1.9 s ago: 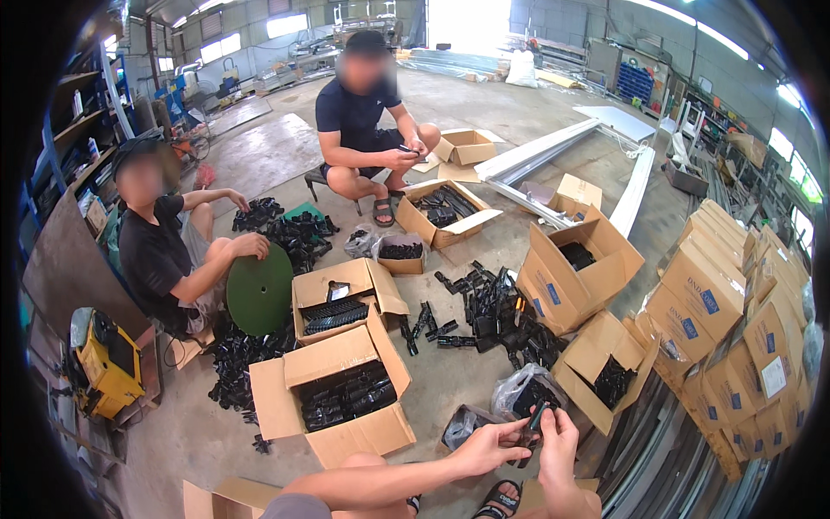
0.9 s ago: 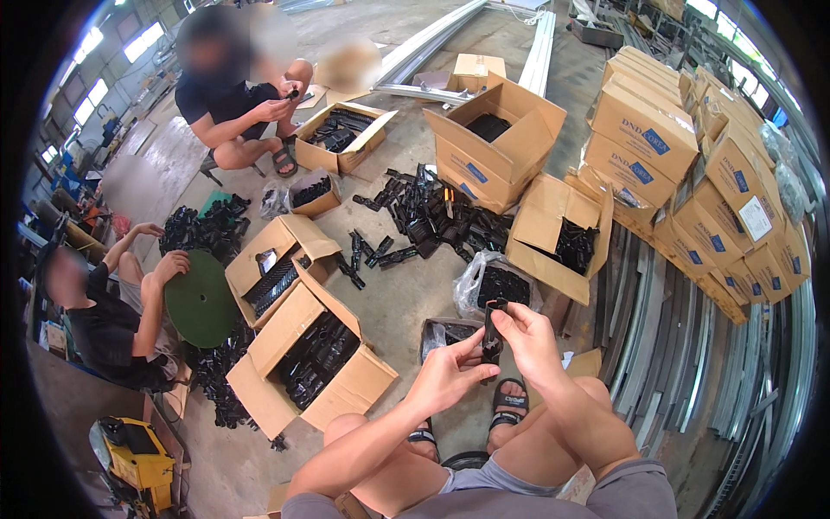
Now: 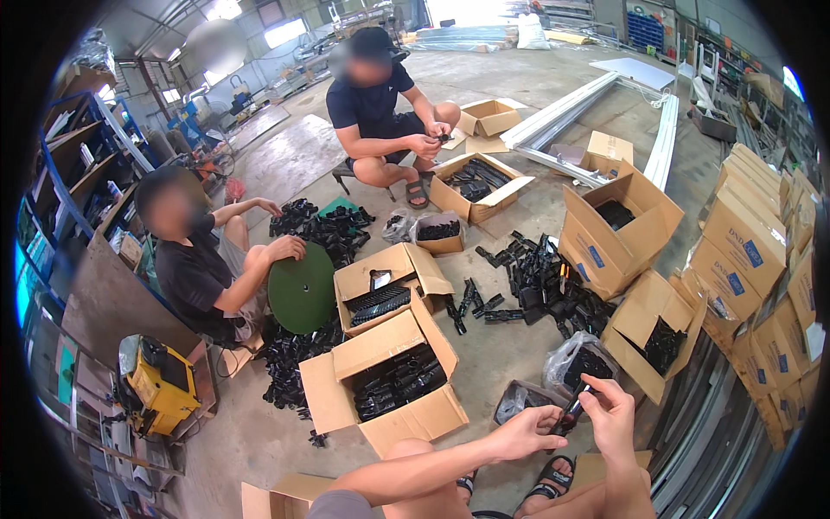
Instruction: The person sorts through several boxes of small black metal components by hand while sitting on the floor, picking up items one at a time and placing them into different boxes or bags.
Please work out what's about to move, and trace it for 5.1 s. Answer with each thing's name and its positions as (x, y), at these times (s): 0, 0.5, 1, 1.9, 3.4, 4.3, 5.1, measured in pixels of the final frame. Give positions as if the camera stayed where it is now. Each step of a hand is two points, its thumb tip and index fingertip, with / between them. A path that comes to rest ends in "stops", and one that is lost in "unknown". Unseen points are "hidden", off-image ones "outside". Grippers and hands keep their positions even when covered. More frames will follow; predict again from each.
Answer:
black metal pipe joint clamp: (571, 411) (573, 410) (549, 383) (537, 367) (561, 384) (550, 376) (550, 383)
left hand: (567, 442)/(574, 423) (564, 447)/(570, 424) (535, 416)/(538, 374) (524, 394)/(524, 353) (535, 412)/(557, 370) (537, 409)/(549, 354) (535, 415)/(551, 362)
right hand: (584, 397)/(586, 381) (583, 398)/(586, 379) (601, 366)/(596, 360) (579, 369)/(584, 367) (591, 365)/(589, 364) (576, 364)/(573, 350) (574, 367)/(570, 353)

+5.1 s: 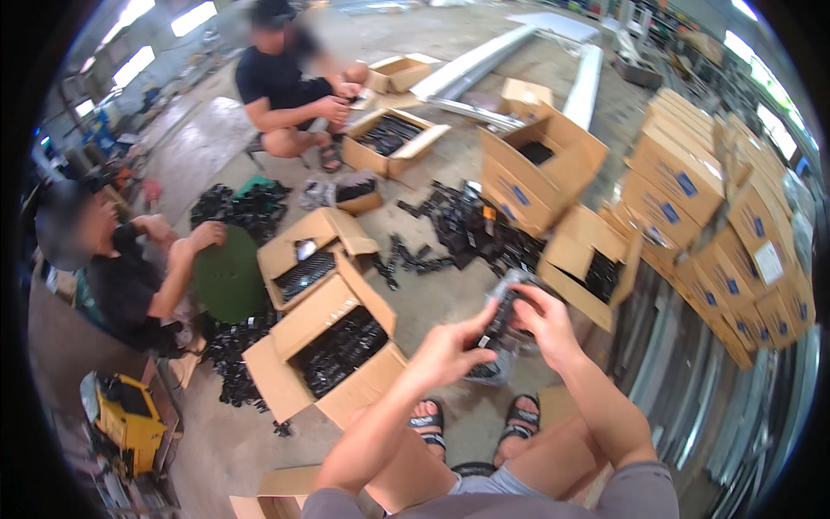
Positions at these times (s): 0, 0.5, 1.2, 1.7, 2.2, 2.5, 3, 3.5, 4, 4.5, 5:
black metal pipe joint clamp: (497, 323) (504, 319) (513, 319) (515, 321) (520, 322) (520, 320) (499, 290) (505, 287) (504, 286) (500, 280) (499, 291)
left hand: (488, 357)/(493, 301) (498, 354)/(503, 298) (510, 350)/(511, 301) (512, 349)/(509, 304) (516, 364)/(516, 307) (517, 360)/(515, 307) (492, 314)/(487, 279) (498, 311)/(492, 276) (499, 309)/(492, 275) (496, 306)/(488, 271) (500, 326)/(482, 280)
right hand: (518, 303)/(511, 290) (524, 301)/(518, 288) (532, 296)/(526, 287) (535, 298)/(532, 286) (539, 298)/(532, 293) (541, 295)/(532, 295) (478, 354)/(482, 345) (474, 358)/(476, 350) (474, 358)/(475, 349) (477, 348)/(475, 338) (534, 290)/(533, 280)

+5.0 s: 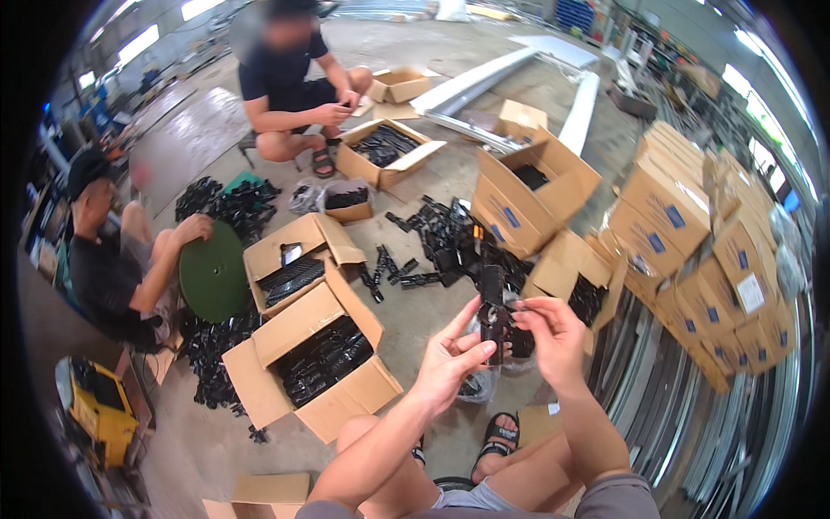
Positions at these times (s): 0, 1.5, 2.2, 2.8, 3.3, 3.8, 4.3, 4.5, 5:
black metal pipe joint clamp: (492, 313) (508, 334) (519, 338) (517, 333) (505, 328) (507, 339) (509, 332) (513, 335) (516, 339)
left hand: (493, 347)/(475, 301) (507, 372)/(496, 320) (512, 380)/(506, 326) (511, 376)/(502, 323) (504, 371)/(489, 320) (504, 375)/(489, 323) (504, 379)/(493, 324) (510, 377)/(499, 323) (511, 378)/(504, 326)
right hand: (526, 313)/(525, 304) (528, 329)/(531, 322) (540, 323)/(536, 337) (534, 326)/(534, 314) (538, 327)/(537, 317) (531, 333)/(533, 322) (530, 331)/(533, 323) (533, 330)/(535, 327) (535, 333)/(534, 334)

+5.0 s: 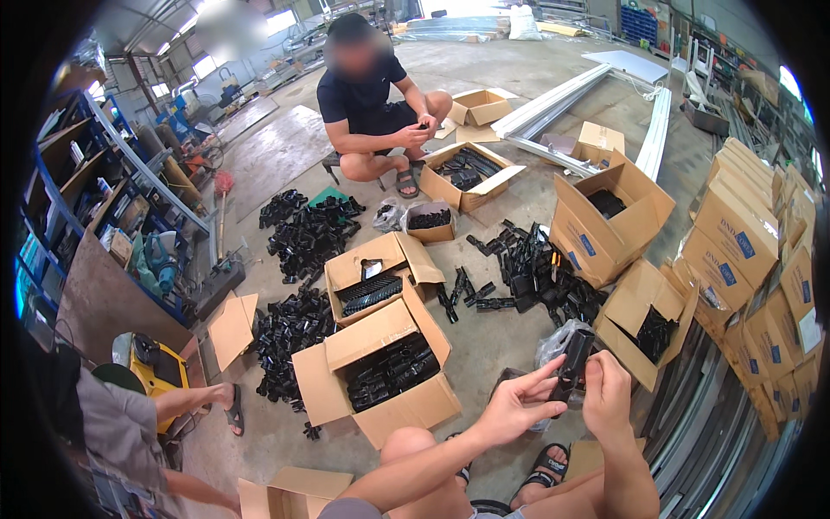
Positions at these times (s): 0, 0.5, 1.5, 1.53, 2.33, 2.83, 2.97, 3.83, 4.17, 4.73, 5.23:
black metal pipe joint clamp: (571, 368) (569, 366) (570, 370) (571, 369) (573, 374) (567, 382) (564, 382) (550, 364) (519, 364) (543, 382) (540, 387)
left hand: (560, 408)/(561, 355) (559, 407)/(559, 354) (560, 409)/(561, 356) (560, 409)/(562, 356) (561, 410)/(563, 361) (550, 412)/(565, 368) (552, 407)/(561, 361) (537, 359)/(547, 370) (529, 369)/(531, 358) (536, 412)/(540, 373) (532, 413)/(536, 376)
right hand: (589, 364)/(588, 365) (592, 361)/(589, 367) (591, 361)/(589, 370) (591, 361)/(589, 370) (592, 362)/(592, 366) (593, 358)/(587, 351) (594, 357)/(588, 351) (552, 389)/(564, 366) (527, 409)/(533, 388) (562, 377)/(560, 354) (579, 357)/(568, 346)

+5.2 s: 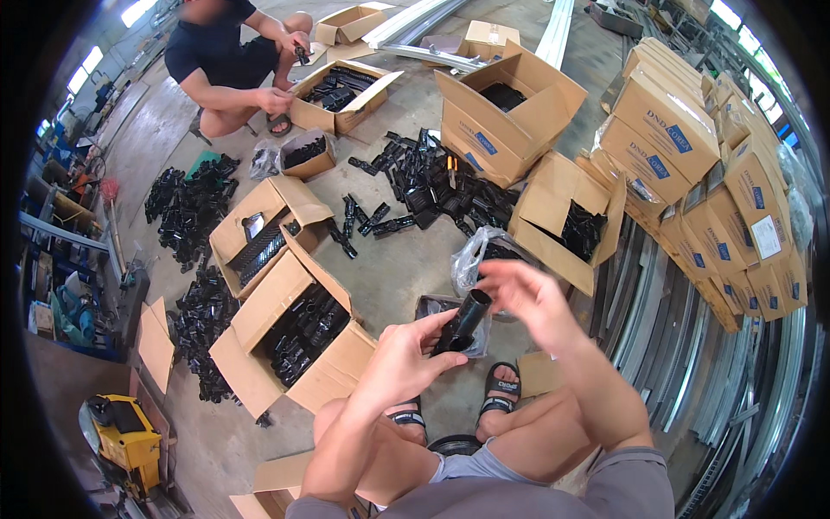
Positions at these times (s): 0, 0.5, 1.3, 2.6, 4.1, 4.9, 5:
black metal pipe joint clamp: (462, 326) (448, 308) (453, 297) (452, 321) (465, 303) (478, 301) (478, 303)
left hand: (460, 359)/(454, 313) (438, 334)/(434, 297) (441, 325)/(436, 290) (442, 340)/(442, 304) (462, 330)/(465, 283) (475, 329)/(473, 282) (472, 330)/(472, 284)
right hand: (501, 286)/(484, 272) (500, 264)/(504, 259) (517, 253)/(513, 247) (459, 324)/(456, 319) (489, 289)/(481, 270) (490, 291)/(487, 275) (490, 292)/(485, 278)

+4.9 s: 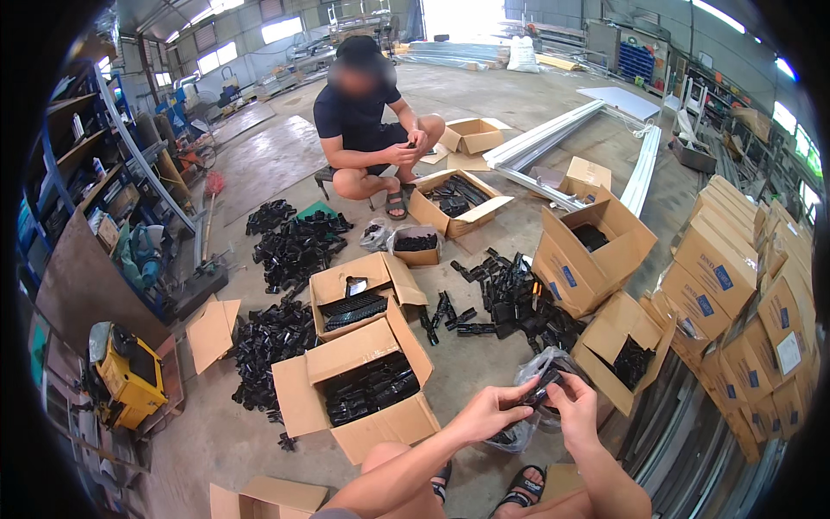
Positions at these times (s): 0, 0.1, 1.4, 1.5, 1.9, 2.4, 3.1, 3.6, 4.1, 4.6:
black metal pipe joint clamp: (538, 391) (538, 392) (541, 391) (542, 392) (540, 394) (537, 397) (543, 403) (546, 400) (545, 404) (524, 369)
left hand: (530, 411)/(538, 376) (528, 411)/(537, 377) (528, 406)/(537, 379) (528, 408)/(539, 380) (528, 407)/(539, 379) (528, 423)/(542, 381) (537, 430)/(546, 384) (539, 432)/(548, 382) (539, 434)/(550, 386) (525, 390)/(517, 354)
right hand: (550, 383)/(550, 373) (550, 384)/(548, 375) (561, 383)/(560, 367) (563, 383)/(562, 367) (563, 386)/(564, 367) (561, 384)/(561, 369) (565, 383)/(561, 375) (566, 382)/(562, 373) (567, 384)/(564, 375) (529, 390)/(530, 392)

